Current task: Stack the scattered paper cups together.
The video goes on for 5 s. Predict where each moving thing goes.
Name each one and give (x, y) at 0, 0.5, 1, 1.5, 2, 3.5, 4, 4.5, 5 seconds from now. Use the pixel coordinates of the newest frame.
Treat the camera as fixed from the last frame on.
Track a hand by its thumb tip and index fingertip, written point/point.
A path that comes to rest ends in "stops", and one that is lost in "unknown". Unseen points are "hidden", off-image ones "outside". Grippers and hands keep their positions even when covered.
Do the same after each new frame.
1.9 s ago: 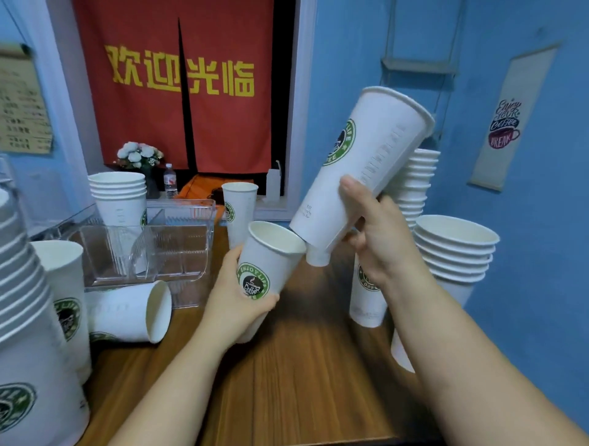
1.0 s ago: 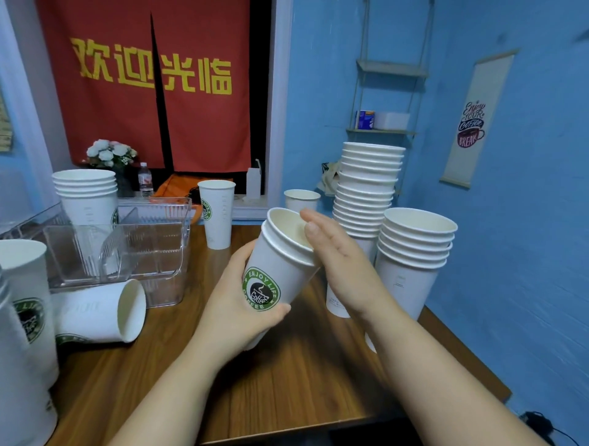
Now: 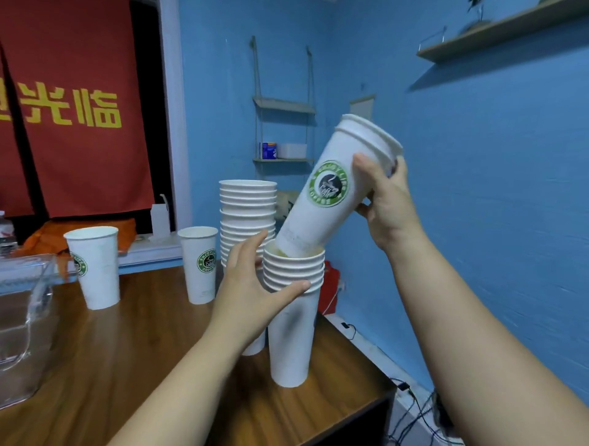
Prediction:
white paper cup with green logo: (329, 196) (296, 252) (297, 247) (297, 247) hidden hidden hidden hidden hidden
white paper cup with green logo: (368, 133) (296, 233) (297, 234) (297, 234) hidden hidden hidden hidden hidden
white paper cup with green logo: (95, 267) (95, 267) (95, 267) (95, 267) (95, 266) (112, 323) (150, 347) (163, 347) (144, 359)
white paper cup with green logo: (200, 264) (200, 264) (200, 264) (200, 264) (195, 260) (168, 273) (209, 208) (188, 242) (159, 296)
left hand: (306, 282)/(268, 225) (304, 288)/(270, 240) (296, 312)/(265, 258) (175, 330)/(165, 314) (125, 290)/(74, 294) (151, 337)/(96, 316) (171, 407)/(126, 342) (190, 395)/(136, 339) (170, 409)/(115, 350)
right hand: (353, 155)/(373, 145) (292, 249)/(310, 207) (291, 300)/(307, 255) (208, 401)/(214, 378) (174, 286)/(221, 277) (138, 309)/(177, 276) (180, 249)/(189, 227) (156, 320)/(185, 258) (149, 314)/(161, 264)

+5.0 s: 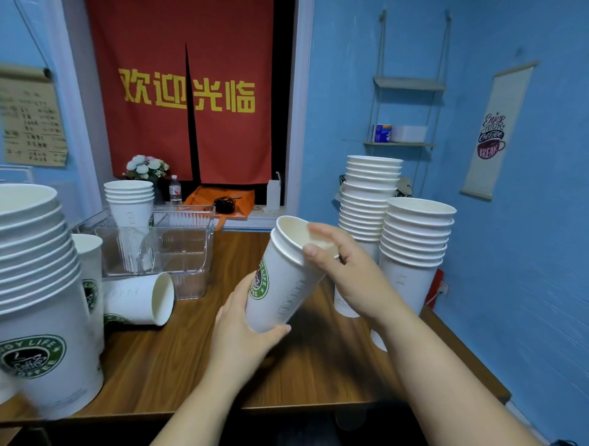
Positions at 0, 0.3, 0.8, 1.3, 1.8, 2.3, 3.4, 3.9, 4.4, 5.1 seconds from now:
white paper cup with green logo: (281, 287) (327, 267) (510, 135) (430, 192) (420, 208) (420, 208) hidden hidden hidden hidden
white paper cup with green logo: (302, 239) (365, 214) outside (434, 156) (421, 194) (421, 194) hidden hidden hidden hidden
stack of eight paper cups: (41, 303) (41, 303) (41, 303) (41, 303) (41, 303) (41, 303) (41, 303) (12, 293) (195, 250) (218, 264)
white paper cup with green logo: (134, 300) (134, 300) (134, 300) (134, 300) (134, 300) (134, 300) (135, 300) (161, 299) (260, 276) (280, 286)
left hand: (295, 328)/(265, 273) (341, 321)/(309, 249) (436, 233)/(389, 177) (448, 260)/(400, 201) (440, 272)/(390, 213) (419, 293)/(376, 232) (74, 371)/outside (106, 340)/(28, 323) (229, 312)/(179, 278) (251, 315)/(217, 281)
right hand: (299, 248)/(304, 216) (332, 263)/(352, 217) (585, 83)/(539, 105) (418, 188)/(431, 161) (425, 235)/(454, 198) (405, 286)/(417, 263) (131, 319)/(148, 307) (195, 299)/(192, 305) (282, 274)/(294, 274) (257, 289)/(293, 243)

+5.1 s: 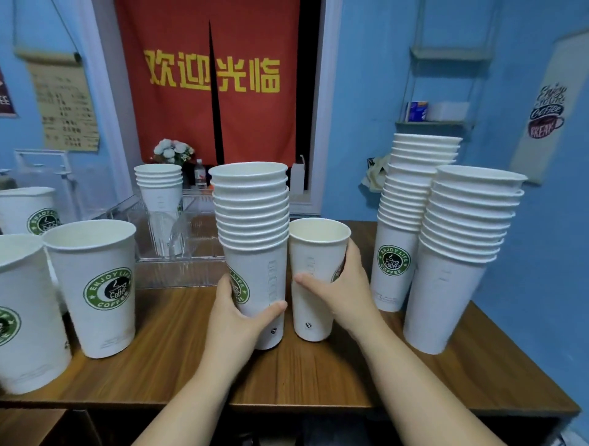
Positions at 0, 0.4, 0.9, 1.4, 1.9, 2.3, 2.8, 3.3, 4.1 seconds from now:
stack of eight paper cups: (253, 253) (306, 239) (321, 229) (322, 234) (321, 233) (322, 235) (324, 228) stops
white paper cup with green logo: (317, 278) (353, 285) (370, 260) (412, 77) (327, 147) (327, 162) (329, 162) hidden hidden
white paper cup with green logo: (23, 313) (23, 313) (23, 313) (23, 313) (23, 313) (23, 313) (23, 313) (23, 313) (33, 299)
white paper cup with green logo: (98, 287) (98, 287) (98, 287) (98, 287) (98, 287) (98, 287) (98, 287) (98, 287) (117, 276)
left hand: (286, 307)/(250, 269) (323, 288)/(294, 250) (333, 277)/(309, 243) (333, 278)/(312, 247) (334, 278)/(309, 247) (334, 279)/(308, 248) (291, 287)/(280, 263) (60, 362)/outside (78, 320)/outside
right hand: (292, 280)/(330, 232) (330, 317)/(365, 263) (335, 298)/(375, 251) (369, 99)/(404, 97) (322, 153)/(366, 129) (327, 163)/(353, 143) (315, 281)/(328, 264) (98, 333)/(143, 265) (104, 298)/(144, 250)

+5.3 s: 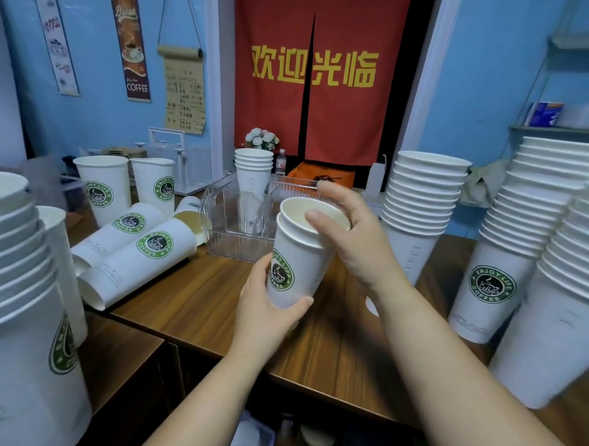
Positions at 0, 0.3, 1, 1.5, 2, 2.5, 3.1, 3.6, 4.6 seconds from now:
white paper cup with green logo: (296, 262) (312, 268) (347, 270) stops
white paper cup with green logo: (313, 221) (321, 215) (356, 219) stops
stack of seven paper cups: (32, 322) (32, 322) (32, 322) (32, 322) outside (234, 248) (274, 235) stops
white paper cup with green logo: (138, 262) (138, 262) (138, 262) (138, 262) (138, 262) (138, 262) (138, 262) (143, 250) (42, 352)
left hand: (314, 301)/(286, 256) (333, 296)/(301, 253) (337, 313)/(318, 271) (130, 398)/(146, 383) (4, 422)/outside (247, 281)/(214, 237) (256, 292)/(249, 246) (168, 272)/(155, 240) (83, 413)/outside
right hand: (305, 212)/(314, 179) (309, 251)/(340, 207) (348, 293)/(369, 270) (190, 361)/(197, 329) (1, 435)/(61, 310) (231, 308)/(260, 260) (265, 317)/(284, 273) (214, 321)/(218, 298) (154, 311)/(163, 283)

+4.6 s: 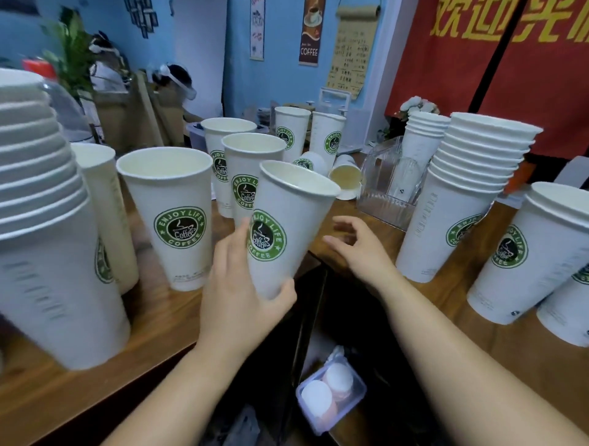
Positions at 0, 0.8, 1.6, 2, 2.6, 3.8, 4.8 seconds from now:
white paper cup with green logo: (526, 259) (526, 259) (526, 259) (526, 259) (526, 259) (526, 259) (544, 261)
white paper cup with green logo: (281, 230) (229, 235) (498, 278) outside outside outside outside
white paper cup with green logo: (247, 175) (276, 178) outside hidden outside outside outside
left hand: (290, 282)/(249, 216) (254, 281)/(191, 229) (457, 333)/(458, 253) (535, 360)/(551, 273) (558, 373)/(576, 278) (483, 221)/(427, 157) (485, 231)/(453, 160)
right hand: (322, 238)/(330, 218) (257, 228)/(278, 199) outside outside outside outside (505, 245)/outside

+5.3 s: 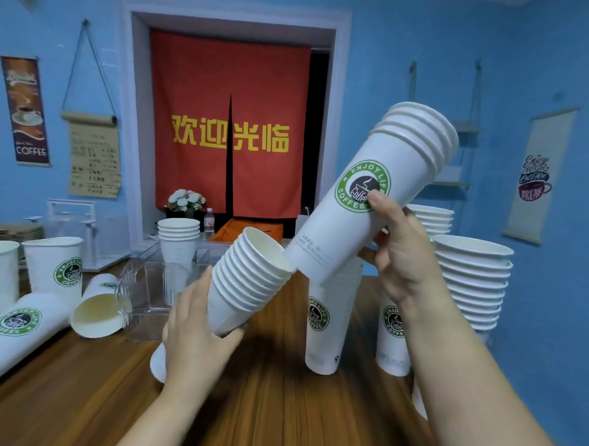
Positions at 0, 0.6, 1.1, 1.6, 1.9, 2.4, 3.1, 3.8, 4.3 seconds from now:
stack of seven paper cups: (230, 296) (261, 294) (243, 290) (221, 295) (244, 284) (265, 275) (272, 271) stops
white paper cup with green logo: (26, 329) (26, 329) (26, 329) (26, 329) (26, 329) (26, 329) outside outside outside
left hand: (243, 328)/(212, 267) (273, 334)/(242, 265) (247, 345)/(218, 275) (231, 345)/(196, 281) (242, 332)/(218, 277) (251, 330)/(239, 286) (23, 357)/outside (1, 373)/outside (25, 353)/outside
right hand: (365, 197)/(362, 189) (305, 243)/(326, 209) (221, 325)/(238, 276) (205, 313)/(227, 271) (240, 308)/(260, 276) (253, 339)/(271, 307) (85, 348)/(83, 324) (98, 292)/(86, 291) (116, 284)/(103, 274)

